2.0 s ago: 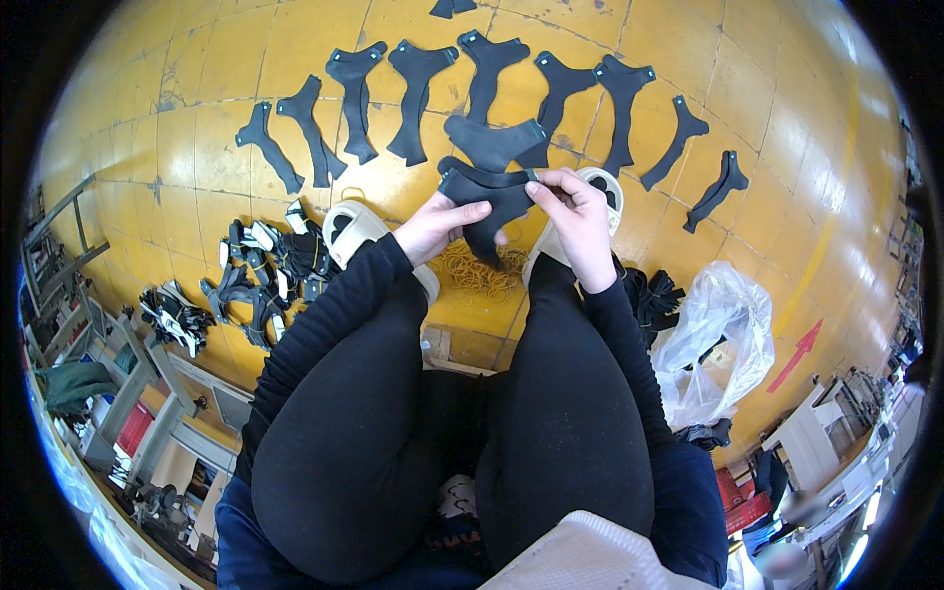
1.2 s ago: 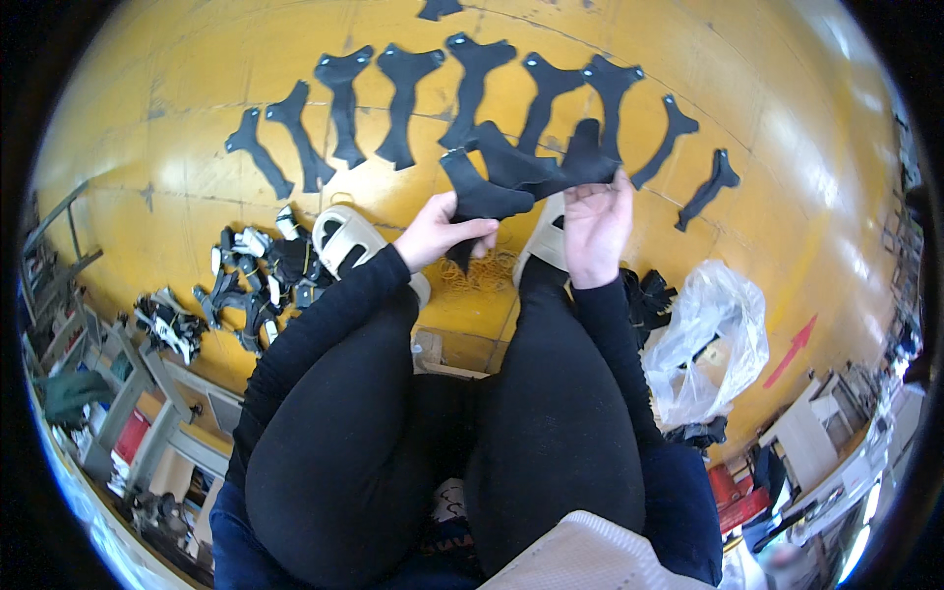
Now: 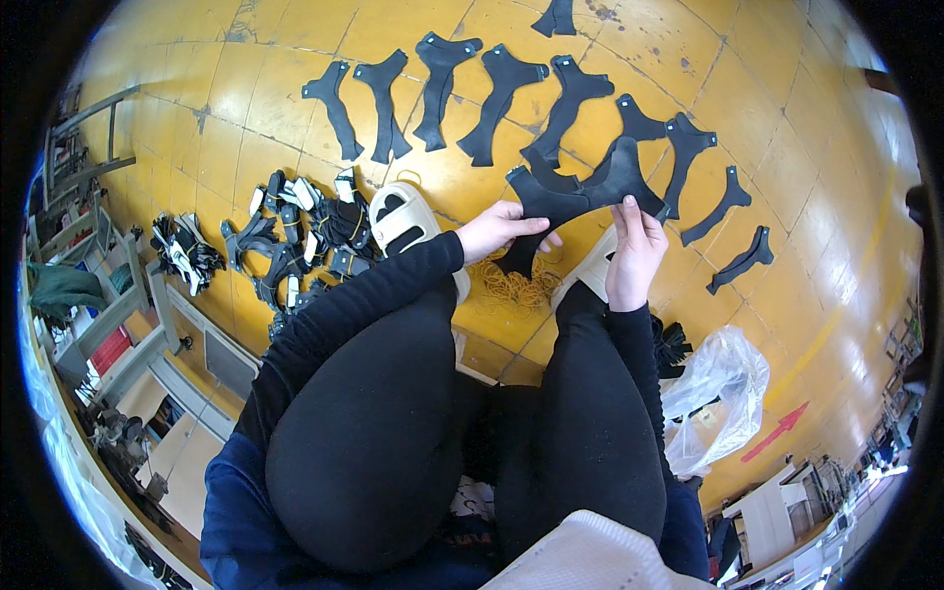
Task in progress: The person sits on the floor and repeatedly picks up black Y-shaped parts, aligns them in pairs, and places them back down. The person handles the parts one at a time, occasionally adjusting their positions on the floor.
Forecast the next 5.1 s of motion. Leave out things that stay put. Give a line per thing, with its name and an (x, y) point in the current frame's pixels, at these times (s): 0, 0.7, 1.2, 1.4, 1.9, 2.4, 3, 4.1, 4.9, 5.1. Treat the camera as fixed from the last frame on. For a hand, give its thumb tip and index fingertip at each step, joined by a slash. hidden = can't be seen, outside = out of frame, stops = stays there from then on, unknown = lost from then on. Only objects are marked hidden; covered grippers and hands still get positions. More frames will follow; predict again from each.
bunch of black Y-shaped parts: (543, 204) (400, 76) (406, 76) (420, 74) (325, 118) (328, 157) (353, 149) (346, 168) (345, 158) (354, 151)
black Y-shaped part: (619, 180) (623, 188) (617, 188) (612, 187) (569, 124) (450, 66) (454, 65) (450, 59) stops
black Y-shaped part: hidden hidden hidden hidden hidden hidden hidden (423, 121) (437, 128) (588, 163)
left hand: (547, 221)/(557, 230) (422, 98)/(406, 92) (432, 96)/(406, 91) (438, 95)/(415, 84) (354, 139)/(346, 140) (345, 186)/(339, 190) (369, 183)/(358, 183) (366, 175)/(370, 159) (355, 165)/(369, 149) (369, 173)/(373, 157)
right hand: (631, 203)/(625, 204) (631, 201)/(632, 211) (618, 203)/(626, 205) (619, 204)/(625, 207) (583, 145)/(592, 149) (456, 75)/(461, 72) (460, 88)/(465, 81) (416, 145)/(413, 142) (444, 155)/(435, 151) (608, 197)/(602, 186)

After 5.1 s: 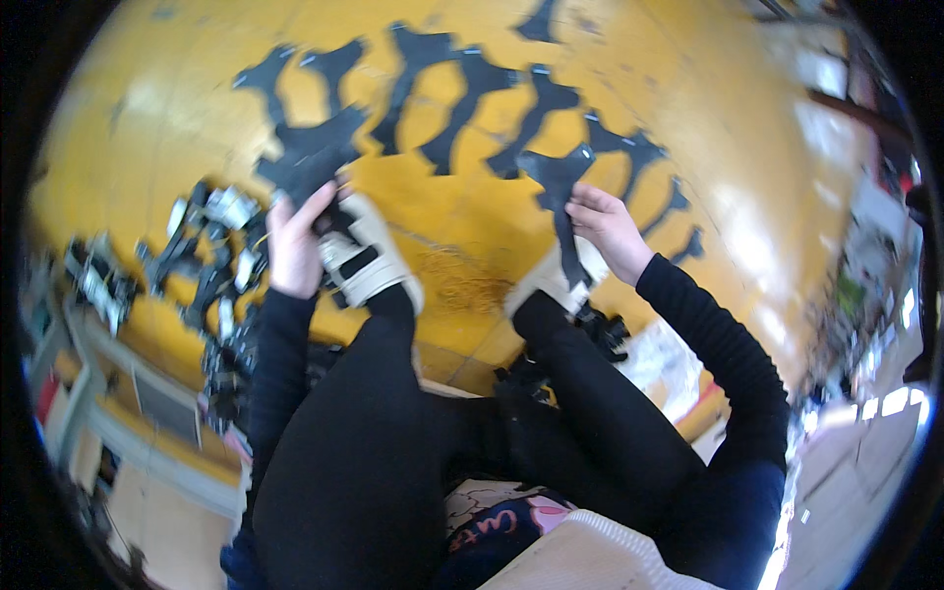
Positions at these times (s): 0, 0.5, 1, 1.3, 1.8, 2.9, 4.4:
bunch of black Y-shaped parts: (310, 159) (374, 160) (414, 180) (446, 190) (415, 186) (414, 186) (277, 143)
black Y-shaped part: (558, 177) (681, 235) (661, 195) (666, 198) (666, 197) (668, 200) (682, 206)
left hand: (330, 187)/(331, 166) (371, 193)/(375, 184) (420, 208)/(423, 200) (442, 214)/(444, 204) (432, 218)/(435, 196) (441, 209)/(445, 199) (318, 143)/(304, 131)
right hand: (577, 212)/(569, 200) (666, 246)/(671, 235) (646, 238)/(654, 229) (626, 233)/(642, 233) (633, 228)/(633, 230) (640, 218)/(649, 220) (491, 160)/(488, 116)

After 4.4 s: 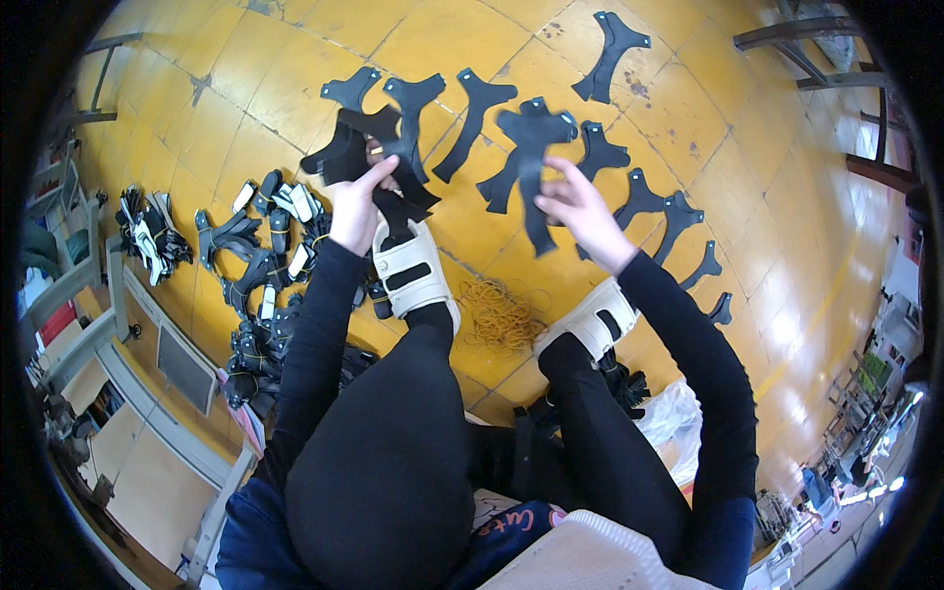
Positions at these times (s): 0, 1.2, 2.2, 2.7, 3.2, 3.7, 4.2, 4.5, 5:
bunch of black Y-shaped parts: (358, 152) (433, 172) (437, 172) (432, 180) (437, 181) (423, 174) stops
black Y-shaped part: (533, 140) (490, 100) stops
black Y-shaped part: hidden (538, 128) (501, 247) (479, 210) (487, 207) (475, 193) (465, 193) (475, 193) (475, 189)
black Y-shaped part: hidden (471, 161) (482, 162) (494, 169) (498, 158) (511, 155) (541, 128) stops
left hand: (394, 160)/(383, 147) (449, 189)/(451, 184) (460, 192)/(463, 186) (454, 215)/(461, 212) (473, 213)/(476, 188) (460, 199)/(466, 189) (450, 197)/(453, 190) (460, 200)/(463, 190) (461, 200)/(463, 189)
right hand: (542, 202)/(544, 164) (552, 167)/(540, 148) (532, 241)/(503, 213) (511, 212)/(501, 194) (519, 212)/(512, 182) (536, 190)/(521, 171) (551, 158)/(544, 147) (554, 158)/(544, 150) (480, 235)/(482, 235)

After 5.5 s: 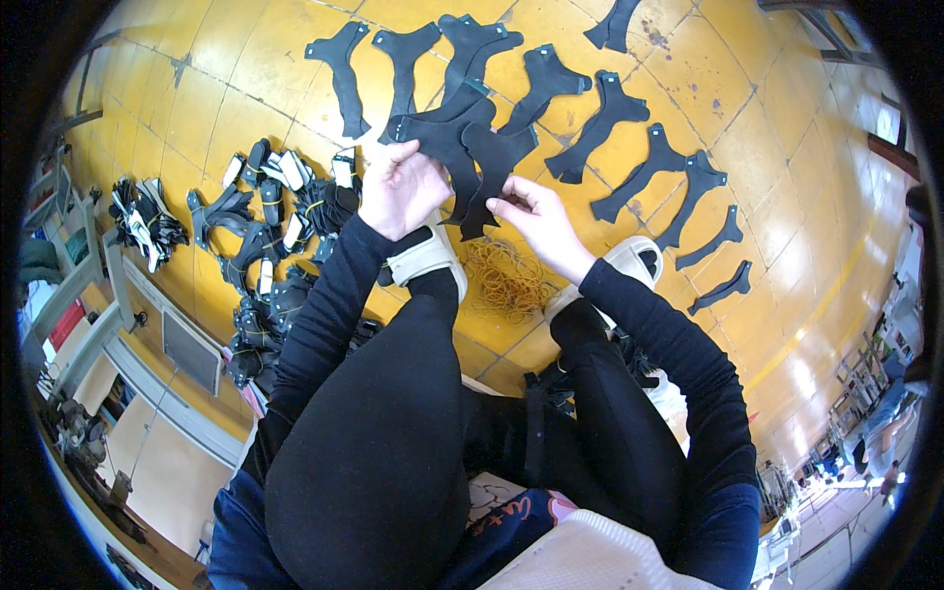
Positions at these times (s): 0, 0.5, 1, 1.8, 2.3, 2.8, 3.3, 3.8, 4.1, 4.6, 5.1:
bunch of black Y-shaped parts: (443, 133) (454, 123) (485, 139) (586, 138) (553, 69) (565, 70) (555, 68) (743, 235) (708, 267) (647, 228) (642, 232)
black Y-shaped part: (497, 153) (500, 158) (505, 181) hidden hidden hidden hidden hidden hidden hidden hidden
black Y-shaped part: hidden hidden hidden (457, 117) (452, 116) (450, 121) (481, 101) (534, 71) (540, 72) (526, 76) (551, 151)
left hand: (413, 135)/(456, 121) (443, 122)/(465, 93) (458, 131)/(488, 108) (468, 145)/(474, 119) (449, 138)/(449, 126) (451, 143)/(457, 126) (478, 115)/(480, 107) (528, 92)/(517, 69) (518, 121)/(514, 99) (524, 117)/(529, 104) (532, 161)/(544, 145)
right hand: (492, 205)/(505, 207) (490, 206)/(489, 197) (491, 206)/(492, 193) (557, 150)/(562, 138) (558, 94)/(573, 74) (570, 96)/(581, 80) (567, 92)/(573, 77) (721, 247)/(722, 244) (685, 275)/(690, 270) (627, 253)/(631, 247) (623, 259)/(626, 251)

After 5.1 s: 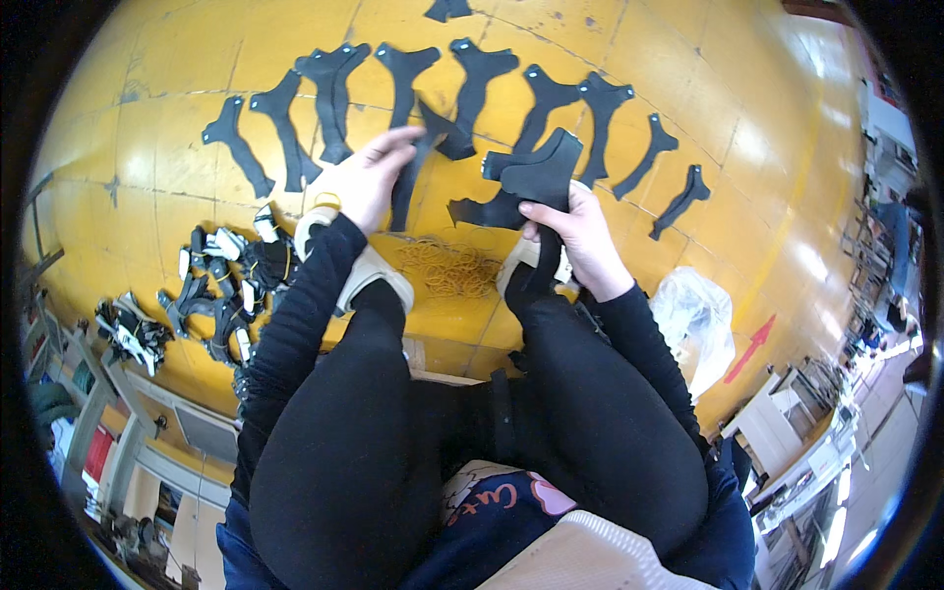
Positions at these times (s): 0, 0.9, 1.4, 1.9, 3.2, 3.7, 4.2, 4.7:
bunch of black Y-shaped parts: (538, 174) (522, 145) (478, 172) (474, 176) (551, 128) (492, 151) (444, 149) (427, 146)
black Y-shaped part: hidden hidden hidden hidden hidden hidden (488, 166) (511, 158)
black Y-shaped part: (428, 136) (458, 180) (428, 158) (417, 159) (369, 57) (385, 145) hidden hidden
left hand: (414, 153)/(420, 134) (461, 195)/(468, 175) (448, 187)/(451, 163) (447, 180)/(453, 165) (383, 80)/(390, 71) (365, 160)/(400, 156) (425, 168)/(457, 160) (419, 168)/(442, 149)
right hand: (527, 208)/(530, 199) (509, 179)/(515, 162) (474, 220)/(479, 191) (479, 219)/(486, 178) (559, 151)/(552, 136) (503, 182)/(499, 169) (492, 191)/(490, 191) (514, 184)/(514, 178)

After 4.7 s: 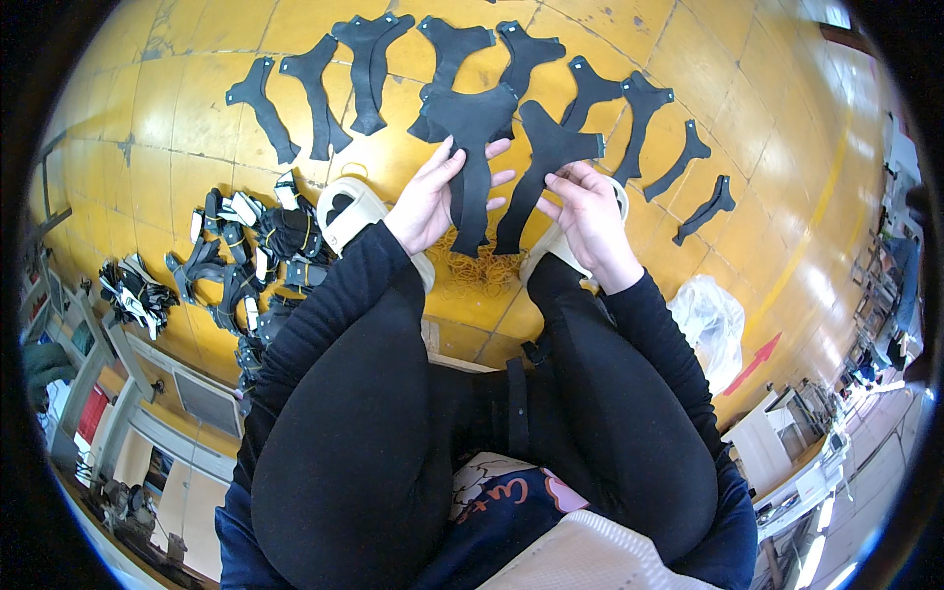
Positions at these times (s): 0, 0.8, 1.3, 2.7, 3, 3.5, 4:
bunch of black Y-shaped parts: (469, 125) (468, 136) (481, 135) (485, 141) (500, 139) (503, 174) (677, 301)
black Y-shaped part: (553, 147) (686, 150) (690, 148) (692, 145) stops
left hand: (460, 147)/(483, 131) (453, 159)/(471, 141) (474, 166)/(489, 146) (444, 144)/(489, 143) (447, 144)/(498, 143) (495, 210)/(506, 212) (451, 209)/(460, 192)
right hand: (554, 175)/(554, 169) (686, 182)/(696, 180) (661, 183)/(679, 179) (666, 172)/(669, 163) (560, 174)/(547, 169) (497, 184)/(486, 204) (666, 313)/(656, 309)

